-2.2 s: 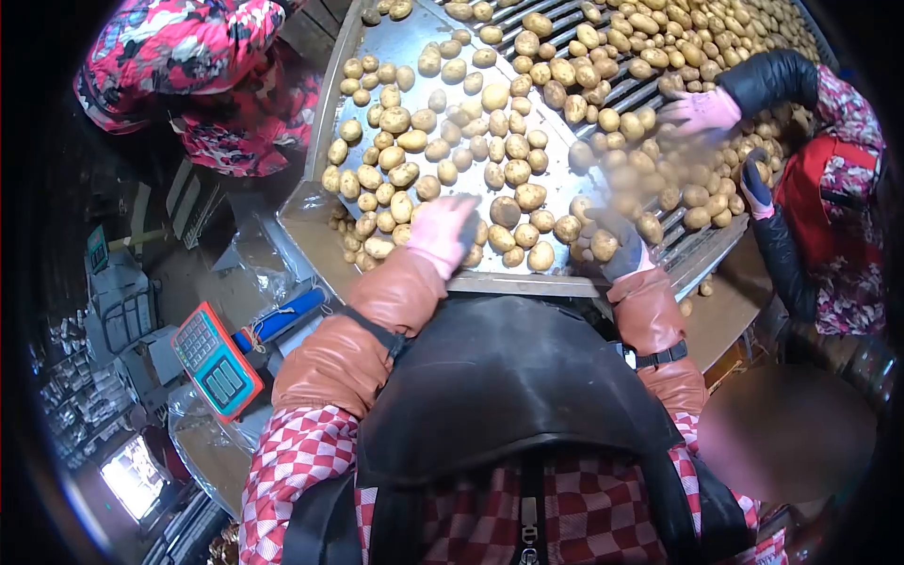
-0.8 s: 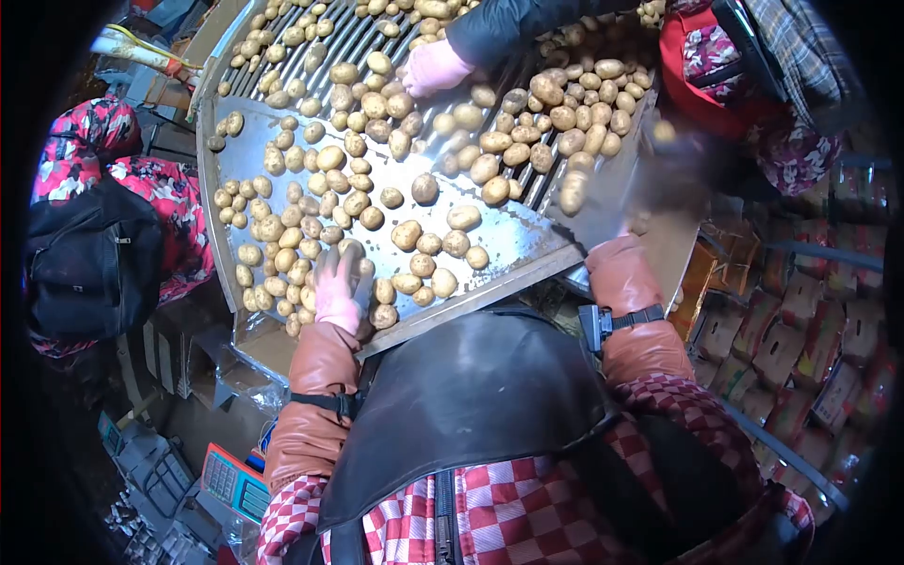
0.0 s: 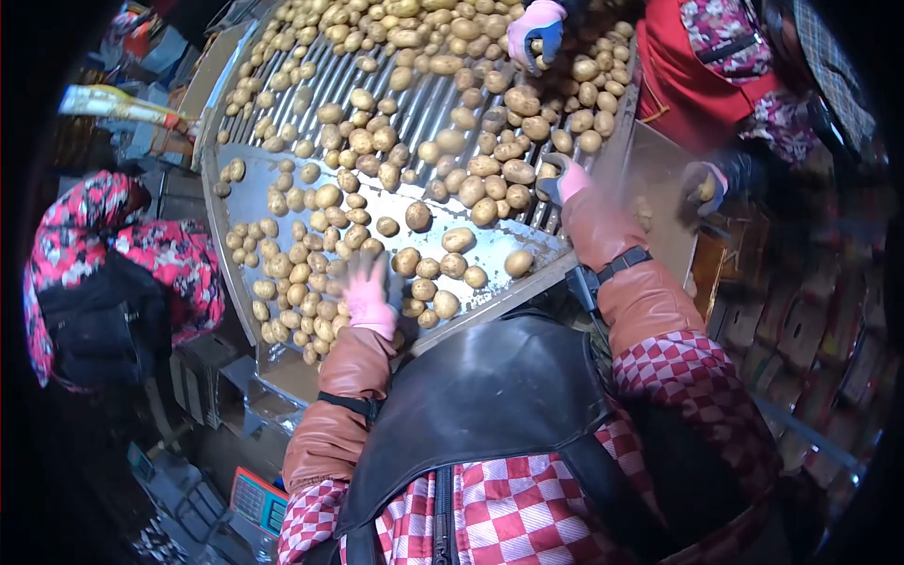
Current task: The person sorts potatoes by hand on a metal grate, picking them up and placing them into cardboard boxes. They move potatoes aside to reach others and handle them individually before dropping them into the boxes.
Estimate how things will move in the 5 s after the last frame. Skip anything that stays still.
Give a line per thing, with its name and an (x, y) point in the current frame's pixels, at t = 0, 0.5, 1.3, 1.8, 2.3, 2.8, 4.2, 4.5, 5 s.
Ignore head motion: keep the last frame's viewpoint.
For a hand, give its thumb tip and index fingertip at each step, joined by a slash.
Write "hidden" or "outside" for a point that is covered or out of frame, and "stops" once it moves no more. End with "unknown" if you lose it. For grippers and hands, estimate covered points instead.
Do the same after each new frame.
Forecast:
pair of oblong potatoes: (549, 175) (616, 235) hidden hidden hidden hidden hidden hidden hidden
left hand: (405, 283)/(395, 256) (436, 246)/(432, 217) (395, 327)/(386, 297) (335, 362)/(325, 349) (355, 360)/(345, 340) (370, 348)/(345, 329) (382, 342)/(365, 313) (355, 321)/(344, 302) (376, 354)/(334, 340)
right hand: (546, 183)/(550, 159) (649, 222)/(631, 201) (606, 244)/(591, 242) (482, 184)/(477, 167) (471, 273)/(467, 241) (394, 242)/(378, 233) (577, 218)/(579, 207) (395, 188)/(389, 167) (338, 234)/(321, 206)

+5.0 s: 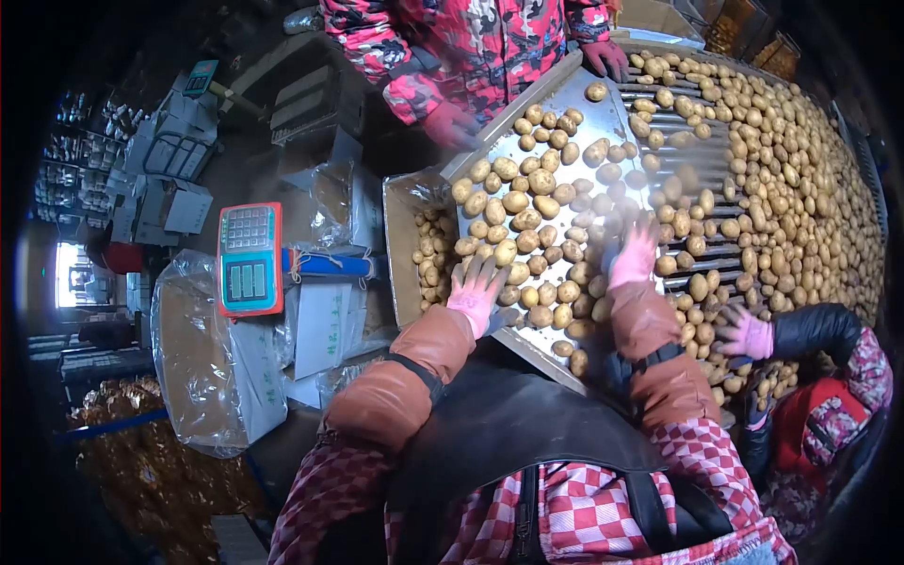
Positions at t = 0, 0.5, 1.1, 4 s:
left hand: (516, 314)/(511, 267) (505, 299)/(512, 268) (502, 306)/(511, 267) (585, 364)/(605, 340)
right hand: (614, 235)/(634, 210) (629, 205)/(626, 193) (600, 162)/(598, 157) (654, 518)/(667, 513)

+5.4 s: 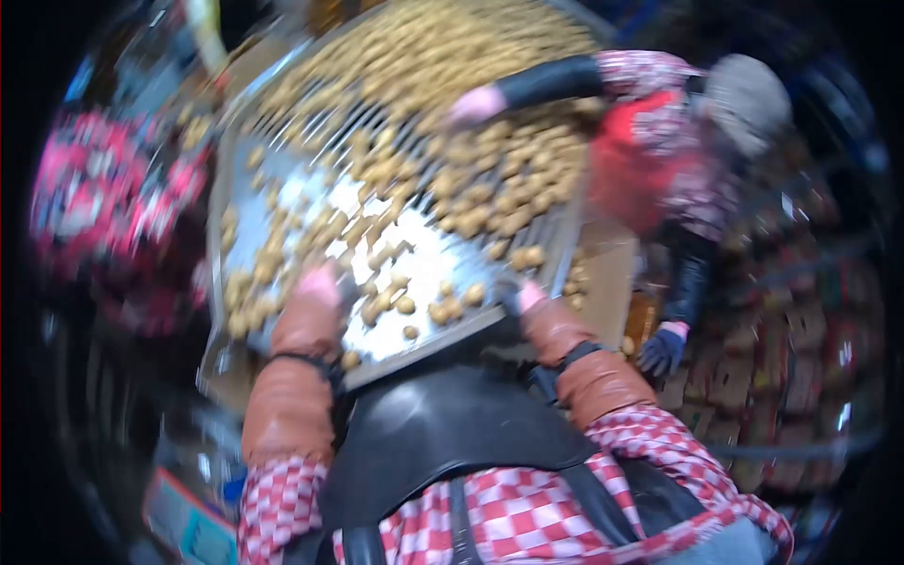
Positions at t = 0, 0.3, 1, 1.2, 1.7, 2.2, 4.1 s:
pale yellow potato: hidden (397, 280) (397, 280) (397, 280) (431, 269) hidden (640, 335)
left hand: (350, 285)/(342, 262) (359, 336)/(343, 307) (283, 262)/(279, 228) (299, 259)/(284, 242) (365, 230)/(354, 204) (344, 308)/(324, 277) (374, 300)/(365, 267)
right hand: (509, 274)/(502, 270) (498, 291)/(497, 286) (410, 238)/(406, 212) (405, 295)/(390, 271) (417, 232)/(406, 240) (408, 189)/(400, 166) (653, 327)/(632, 317)

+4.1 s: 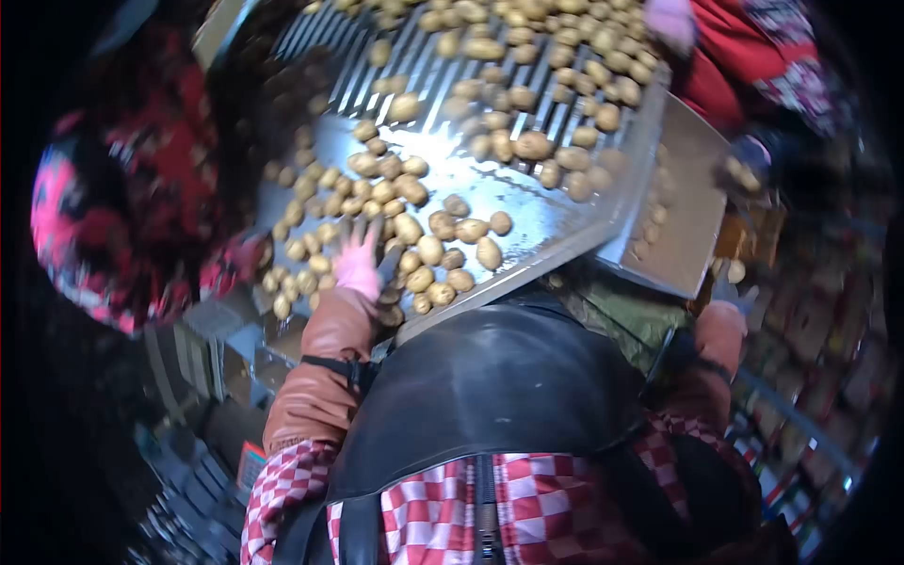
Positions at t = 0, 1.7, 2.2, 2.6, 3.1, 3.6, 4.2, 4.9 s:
large brownish potato: (533, 145) (533, 145) (533, 145) (541, 181) (725, 277) hidden hidden hidden
large pale potato: hidden (342, 153) (354, 188) (409, 230) (694, 210) hidden hidden hidden
left hand: (400, 252)/(383, 217) (370, 170)/(365, 154) (378, 183)/(358, 181) (419, 230)/(421, 232) (616, 210)/(615, 198) (376, 288)/(357, 255) (383, 301)/(359, 270) (386, 297)/(360, 268)
right hand: (751, 271)/(727, 253) (624, 207)/(621, 191) (533, 175)/(531, 159) (547, 158)/(542, 155) (741, 278)/(733, 270) (647, 192)/(624, 186) (628, 198)/(635, 166) (534, 140)/(534, 120)

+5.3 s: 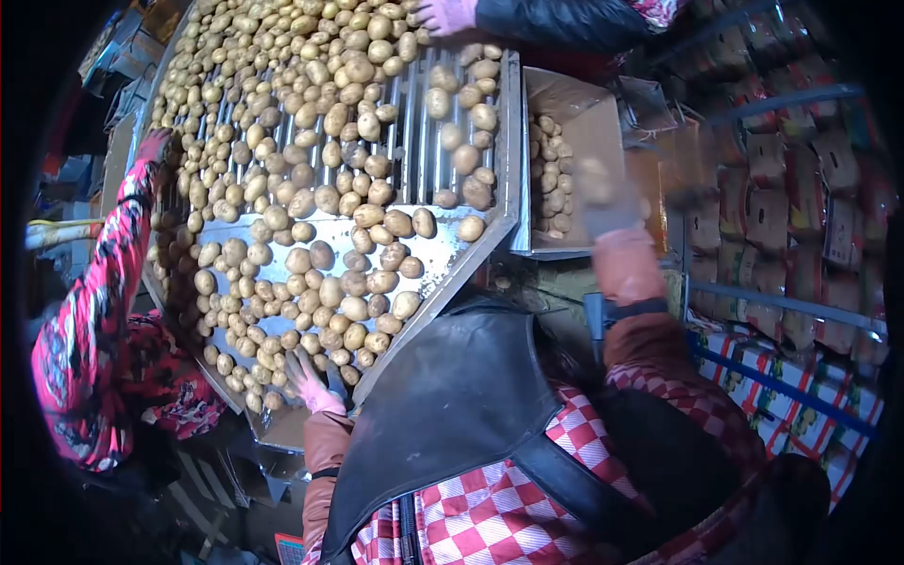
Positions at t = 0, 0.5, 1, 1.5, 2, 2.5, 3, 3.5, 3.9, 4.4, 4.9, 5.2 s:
left hand: (336, 365)/(303, 347) (337, 358)/(317, 333) (337, 378)/(322, 361) (263, 324)/(242, 320) (269, 357)/(253, 333) (270, 323)/(265, 309) (284, 328)/(257, 311) (325, 365)/(298, 353) (324, 346)/(296, 328) (320, 378)/(290, 366) (339, 348)/(303, 332) (324, 379)/(309, 359)
right hand: (612, 179)/(599, 164) (491, 177)/(472, 162) (334, 282)/(338, 276) (364, 334)/(362, 321) (313, 255)/(293, 241) (285, 277)/(287, 287) (278, 282)/(277, 283) (315, 268)/(283, 274) (333, 236)/(309, 233) (375, 218)/(343, 209) (348, 263)/(317, 263) (346, 238)/(337, 230)

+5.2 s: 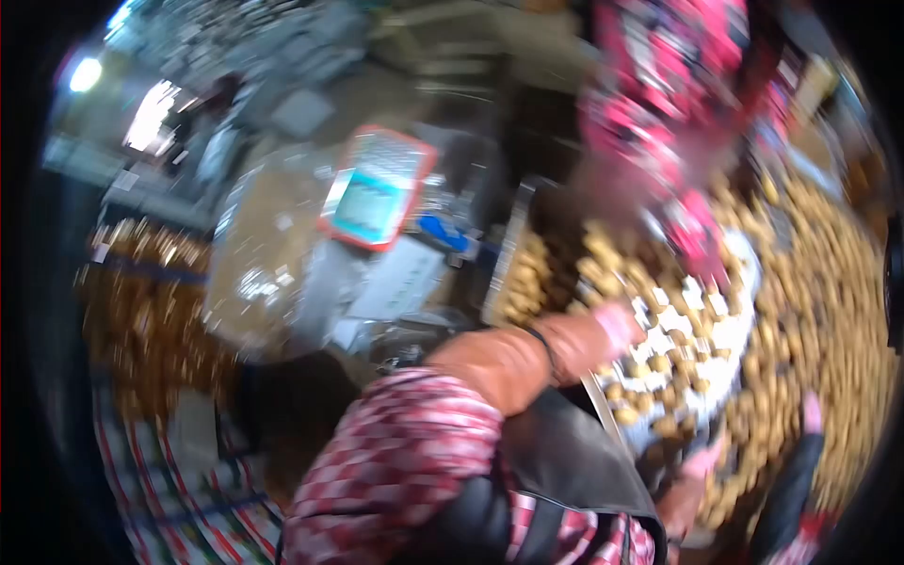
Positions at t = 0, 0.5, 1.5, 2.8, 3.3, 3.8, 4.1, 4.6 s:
oval yellow potato: hidden hidden hidden (678, 511) (642, 541) hidden hidden hidden
round tan potato: hidden hidden hidden hidden (679, 501) (714, 487) (727, 480) (726, 468)
left hand: (620, 347)/(642, 340) (629, 366)/(654, 356) (710, 339)/(718, 331) (672, 524)/(685, 513) (701, 433)/(721, 419) (658, 363)/(684, 342) (643, 362)/(672, 335) (647, 361)/(675, 335)
right hand: (714, 421)/(720, 406) (700, 453)/(717, 435) (699, 475)/(684, 466) (676, 522)/(682, 497) (667, 544)/(674, 547) (732, 499)/(733, 485) (743, 488)/(747, 491) (730, 475)/(737, 472)

